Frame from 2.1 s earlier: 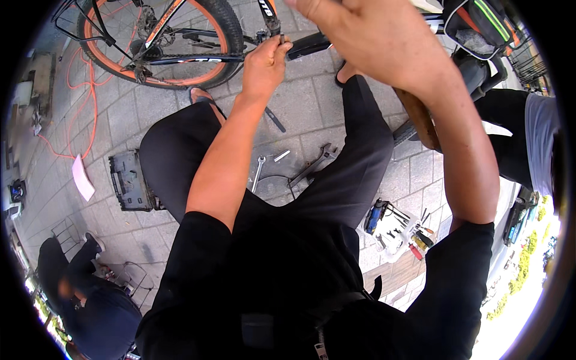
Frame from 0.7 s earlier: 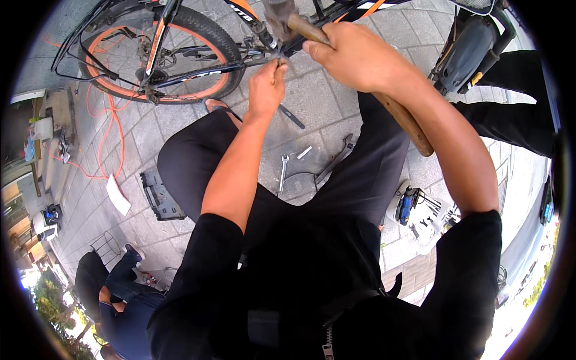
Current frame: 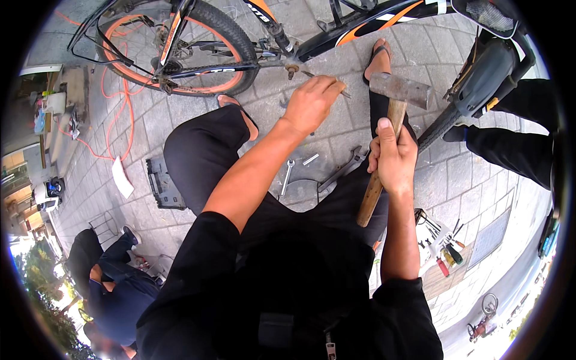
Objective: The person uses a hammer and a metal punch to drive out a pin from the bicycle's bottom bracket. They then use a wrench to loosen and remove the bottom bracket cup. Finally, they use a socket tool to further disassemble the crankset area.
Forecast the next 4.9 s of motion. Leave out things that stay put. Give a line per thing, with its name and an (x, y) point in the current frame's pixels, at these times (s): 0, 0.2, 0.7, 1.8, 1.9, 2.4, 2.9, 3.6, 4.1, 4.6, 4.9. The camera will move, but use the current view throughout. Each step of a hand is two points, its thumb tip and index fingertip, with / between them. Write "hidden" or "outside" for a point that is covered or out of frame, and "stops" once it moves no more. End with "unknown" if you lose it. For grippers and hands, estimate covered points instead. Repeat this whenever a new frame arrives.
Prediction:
wooden-handled hammer: (390, 135) (391, 141) (389, 143) (366, 132) (371, 130) (332, 145) (329, 162) (326, 163) hidden hidden hidden
thin metal punch: (327, 85) (325, 84) (324, 80) (319, 76) (304, 90) (289, 135) (280, 137) stops
large adjustable wrench: hidden hidden hidden hidden hidden hidden hidden hidden hidden (355, 173) (368, 168)
left hand: (327, 96)/(342, 85) (325, 95)/(340, 84) (326, 92)/(340, 82) (321, 86)/(327, 78) (316, 96)/(322, 89) (294, 138)/(294, 135) (288, 70)/(309, 75) (290, 67)/(305, 75) (275, 91)/(290, 100) (271, 99)/(279, 110) (288, 99)/(295, 113)
right hand: (384, 118)/(381, 138) (387, 124)/(383, 143) (385, 127)/(379, 143) (363, 110)/(362, 128) (365, 112)/(363, 128) (328, 135)/(336, 138) (326, 137)/(332, 136) (325, 132)/(329, 130) (409, 174)/(406, 174) (351, 166)/(356, 169) (345, 162)/(353, 168)

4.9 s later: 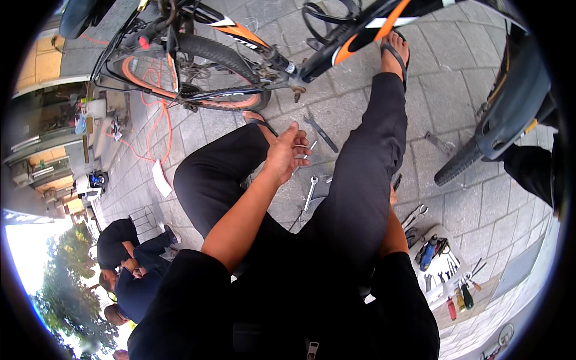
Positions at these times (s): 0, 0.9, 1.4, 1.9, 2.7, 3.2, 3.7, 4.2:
large adjustable wrench: (396, 184) (377, 127) (310, 75) (304, 72) (305, 67) (315, 64) (308, 68) (306, 70)
left hand: (287, 130)/(299, 141) (142, 98)/(156, 99) (123, 106)/(137, 102) (121, 105)/(136, 101) (126, 94)/(144, 92) stops
right hand: (372, 180)/(381, 185) (363, 125)/(383, 133) (300, 83)/(318, 70) (295, 85)/(312, 71) (302, 78)/(317, 64) (307, 87)/(318, 67) (294, 83)/(313, 66) (302, 90)/(310, 75)

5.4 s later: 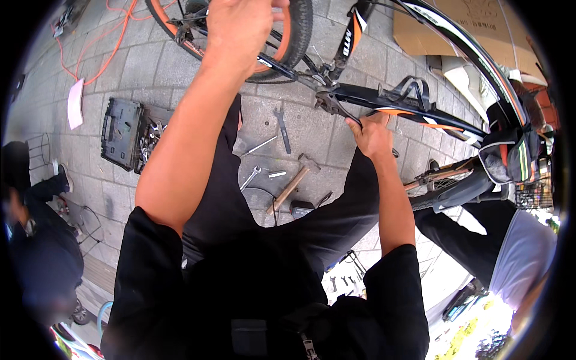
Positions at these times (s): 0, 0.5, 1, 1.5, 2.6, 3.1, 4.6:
large adjustable wrench: (354, 121) (307, 124) (306, 141) (357, 102) (354, 91) (341, 80) (352, 76)
right hand: (348, 124)/(362, 129) (298, 119)/(296, 130) (297, 144)/(301, 155) (346, 117)/(362, 108) (343, 100)/(357, 91) (339, 88)/(342, 82) (346, 110)/(340, 85)

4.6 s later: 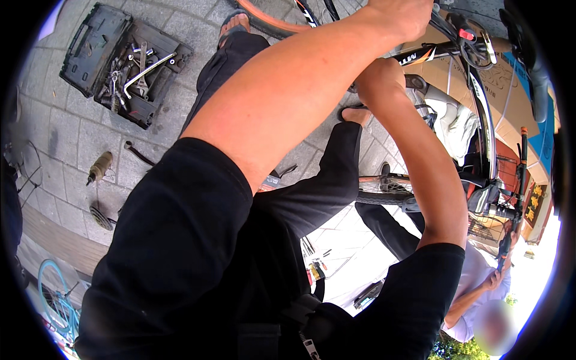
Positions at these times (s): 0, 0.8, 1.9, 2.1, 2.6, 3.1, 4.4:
large adjustable wrench: (387, 79) (378, 73) (394, 97) (390, 96) (398, 86) (382, 93) (345, 104)
left hand: (422, 8)/outside (426, 13)/outside (419, 9)/outside (420, 8)/outside (422, 7)/outside (421, 24)/(420, 12) (400, 10)/(405, 0)
right hand: (369, 103)/(371, 80) (372, 81)/(372, 75) (378, 92)/(393, 95) (373, 94)/(387, 94) (377, 88)/(379, 84) (376, 94)/(382, 91) (350, 113)/(355, 118)

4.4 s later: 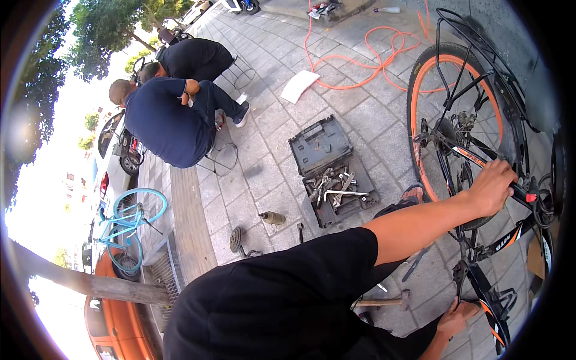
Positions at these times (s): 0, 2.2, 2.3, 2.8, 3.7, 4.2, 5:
large adjustable wrench: (459, 290) (472, 288) (472, 288) (477, 284) (429, 257) (436, 247) (466, 298)
right hand: (459, 298)/(460, 306) (468, 300)/(471, 308) (471, 301)/(474, 309) (472, 293)/(477, 301) (421, 236)/(417, 238) (428, 220)/(424, 227) (462, 312)/(462, 321)

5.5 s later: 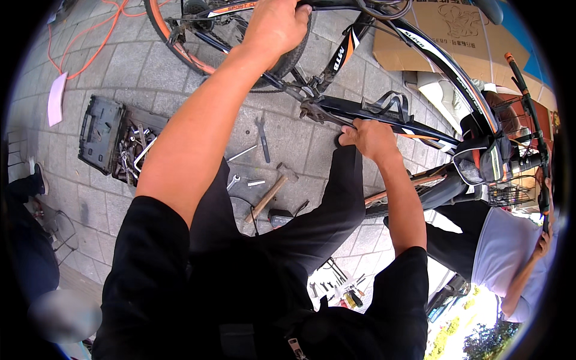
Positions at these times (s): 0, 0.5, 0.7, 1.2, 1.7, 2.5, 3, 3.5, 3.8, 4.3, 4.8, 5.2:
large adjustable wrench: (338, 121) (301, 134) (276, 124) (277, 108) (308, 69) (342, 127) (341, 117) (344, 109) (343, 108) (317, 133) (268, 83) (329, 95)
left hand: (308, 6)/outside (307, 4)/outside (306, 10)/outside (308, 17)/outside (307, 12)/outside (353, 142)/(361, 126) (327, 143)/(339, 111) (322, 168)/(323, 167) (317, 174)/(315, 170) (320, 178)/(319, 175) (322, 169)/(329, 160) (364, 183)/(378, 174)
right hand: (345, 129)/(358, 133) (293, 142)/(304, 143) (247, 116)/(247, 122) (244, 92)/(242, 92) (320, 67)/(313, 55) (372, 127)/(361, 129) (362, 122)/(375, 124) (370, 114)/(384, 117) (362, 107)/(378, 109) (319, 154)/(325, 157) (240, 55)/(232, 56) (363, 72)/(362, 71)

